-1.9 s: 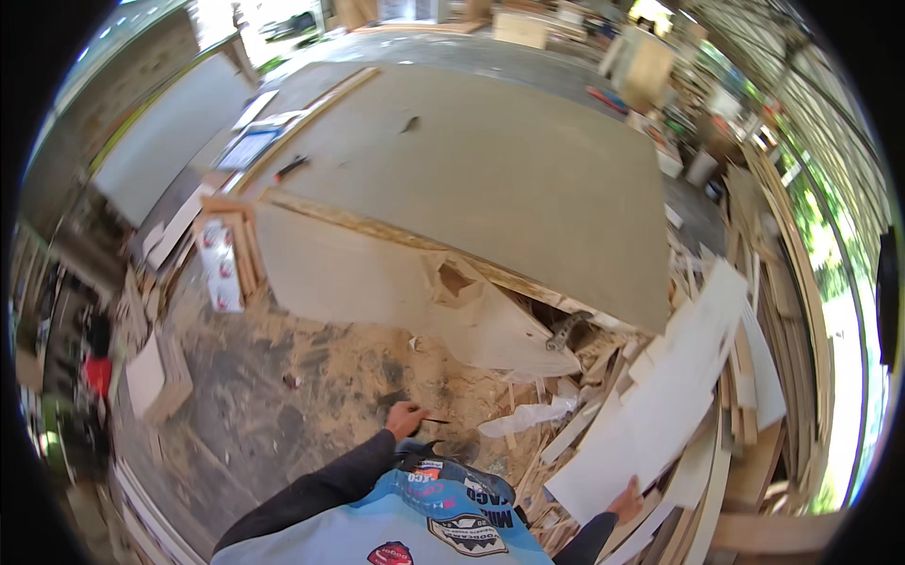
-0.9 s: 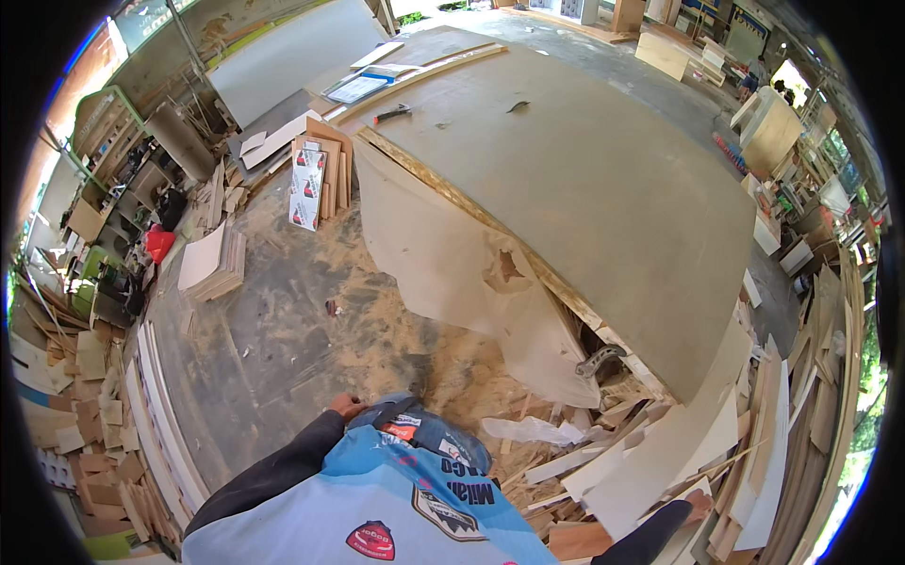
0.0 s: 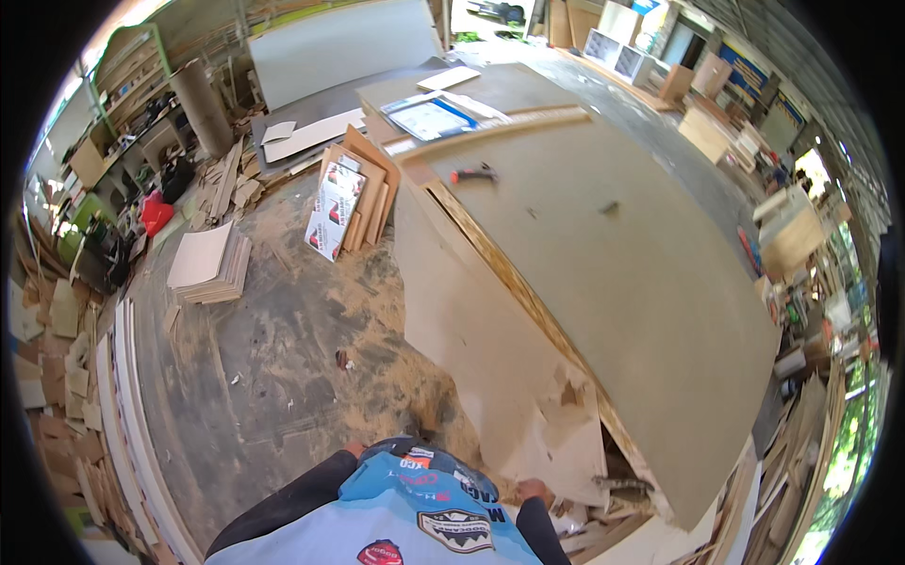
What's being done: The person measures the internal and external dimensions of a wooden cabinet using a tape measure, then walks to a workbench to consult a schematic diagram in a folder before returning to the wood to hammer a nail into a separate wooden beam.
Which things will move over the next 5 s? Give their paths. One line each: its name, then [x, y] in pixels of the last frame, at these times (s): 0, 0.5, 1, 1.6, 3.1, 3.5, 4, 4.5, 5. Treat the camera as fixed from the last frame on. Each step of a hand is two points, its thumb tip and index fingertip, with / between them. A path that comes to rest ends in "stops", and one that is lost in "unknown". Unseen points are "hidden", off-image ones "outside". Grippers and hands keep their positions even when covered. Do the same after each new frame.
blue folder of schematic drawings: [430, 120] [430, 120] [430, 120] [429, 134] [528, 223] stops
black tape measure: hidden [344, 359] [327, 252] [372, 157] [457, 247] [474, 233] hidden hidden hidden
left hand: [378, 447]/[371, 446] [351, 338]/[353, 352] [326, 232]/[332, 241] [380, 141]/[381, 149] [479, 243]/[477, 251] [482, 239]/[494, 230] [473, 256]/[501, 231] stops
right hand: [517, 485]/[520, 482] [465, 366]/[468, 369] [449, 180]/[451, 182] [473, 155]/[488, 162] [571, 305]/[586, 314] [579, 263]/[588, 269] [556, 274]/[566, 271] [549, 275]/[559, 272] [543, 277]/[561, 271]

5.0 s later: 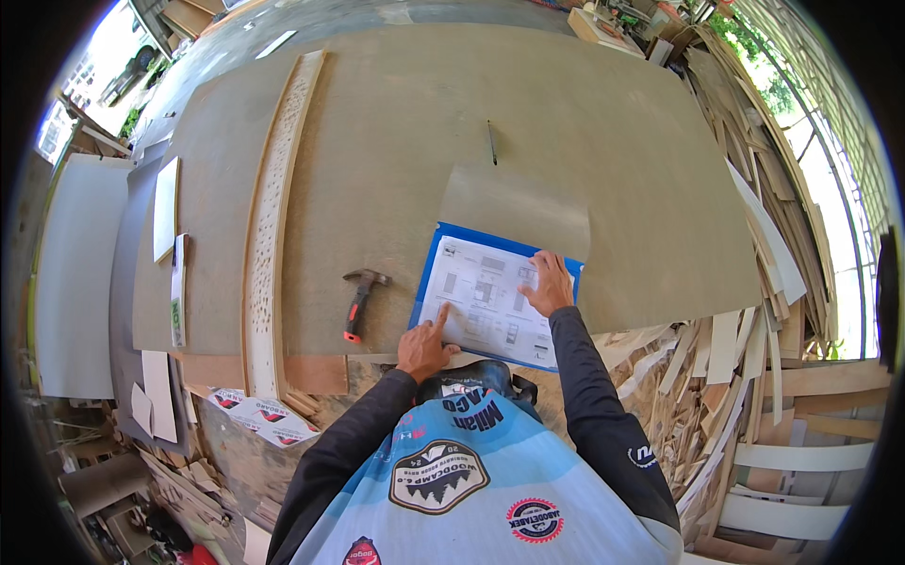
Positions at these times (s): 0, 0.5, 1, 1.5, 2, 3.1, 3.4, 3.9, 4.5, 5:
left hand: [456, 350]/[443, 301] [455, 350]/[442, 301] [454, 350]/[441, 301] [454, 351]/[441, 300] [452, 350]/[441, 301] [454, 352]/[440, 302] [453, 349]/[442, 300] [453, 351]/[441, 301] [452, 352]/[440, 302] [440, 321]/[422, 281]
right hand: [524, 287]/[531, 263] [528, 290]/[534, 266] [525, 290]/[533, 263] [528, 307]/[533, 297] [522, 303]/[523, 271] [519, 308]/[521, 297] [522, 292]/[521, 270] [519, 293]/[521, 270] [529, 283]/[529, 274] [527, 317]/[526, 311]

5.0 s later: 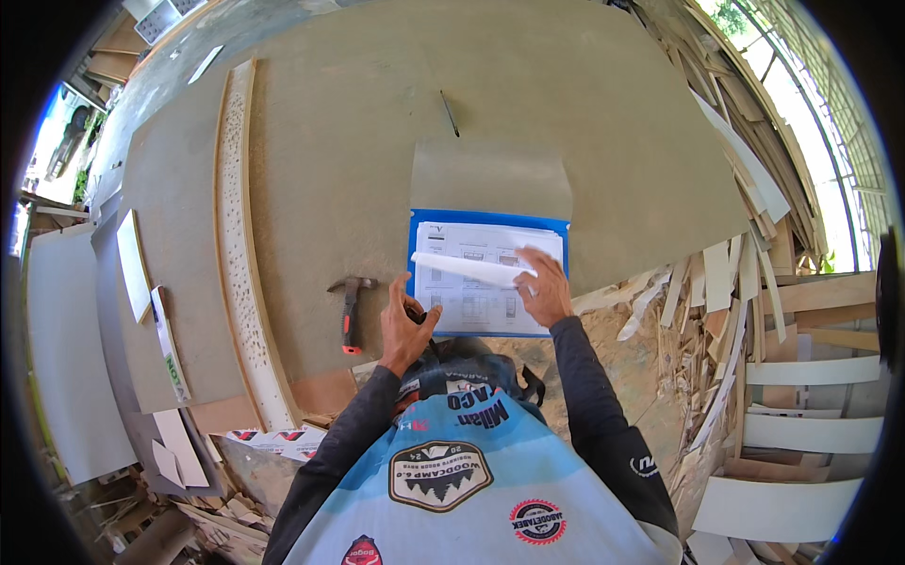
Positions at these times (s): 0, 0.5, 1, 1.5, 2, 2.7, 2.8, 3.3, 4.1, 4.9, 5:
black tape measure: [414, 312] [396, 306] [410, 324] [407, 328] [405, 328] [408, 329] [409, 326] hidden hidden hidden hidden
left hand: [435, 311]/[407, 274] [413, 302]/[410, 278] [421, 303]/[421, 295] [415, 312]/[417, 304] [411, 315]/[416, 302] [413, 316]/[419, 300] [416, 312]/[420, 298] [413, 306]/[415, 304] stops
right hand: [522, 288]/[520, 282] [518, 314]/[519, 309] [513, 320]/[521, 310] [533, 277]/[538, 267] [525, 265]/[528, 234] [532, 262]/[536, 253] [533, 265]/[535, 257] [542, 297]/[540, 301] [526, 250]/[531, 235] [530, 239]/[536, 238] [533, 239]/[540, 239]

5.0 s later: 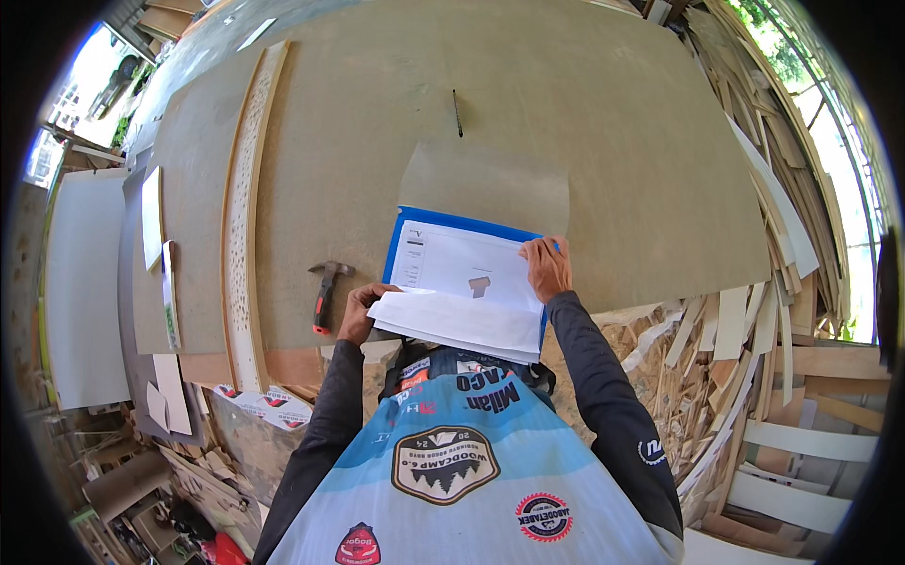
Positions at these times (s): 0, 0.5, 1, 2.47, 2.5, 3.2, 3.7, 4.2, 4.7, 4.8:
left hand: [391, 304]/[388, 302] [389, 303]/[387, 300] [388, 306]/[384, 271] [390, 309]/[389, 266] [390, 309]/[390, 268] [396, 307]/[398, 284] [390, 315]/[395, 307] stops
right hand: [522, 251]/[528, 252] [528, 296]/[528, 291] [496, 350]/[513, 339] [510, 278]/[523, 283] [510, 278]/[522, 283] [518, 262]/[527, 270] [538, 276]/[561, 258] [531, 296]/[551, 266] [527, 284]/[546, 250] [527, 283]/[546, 251]

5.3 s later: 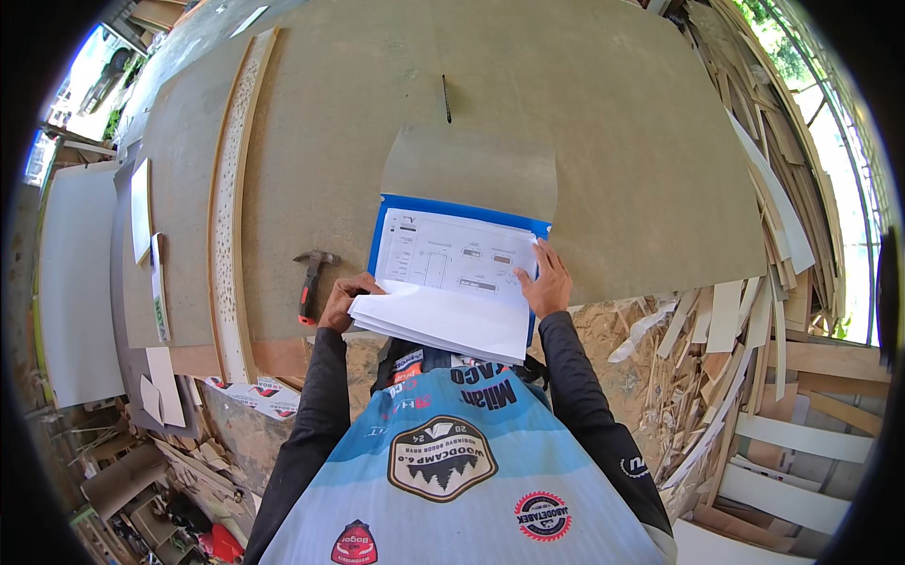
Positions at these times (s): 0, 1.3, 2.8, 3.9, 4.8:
right hand: [519, 272]/[535, 246] [518, 287]/[527, 269] [528, 316]/[515, 318] [522, 257]/[528, 245] [525, 275]/[530, 278]

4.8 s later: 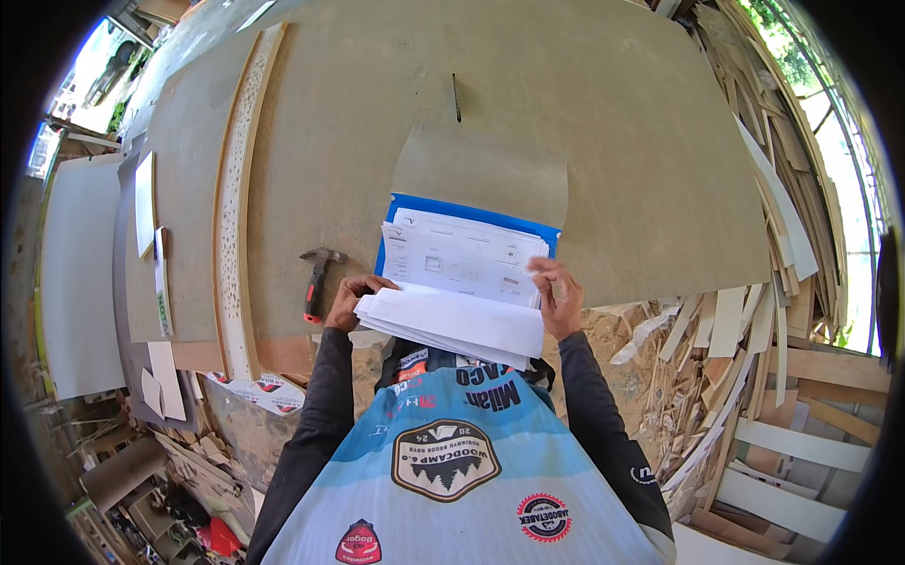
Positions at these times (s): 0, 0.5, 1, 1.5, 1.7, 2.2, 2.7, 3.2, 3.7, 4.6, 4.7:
right hand: [532, 278]/[537, 281] [530, 287]/[538, 284] [529, 281]/[527, 274] [538, 282]/[534, 274] [531, 281]/[535, 281] [518, 322]/[521, 319] [513, 270]/[516, 255] [512, 272]/[520, 234] [511, 273]/[520, 235] [510, 308]/[511, 291] [506, 325]/[505, 304]

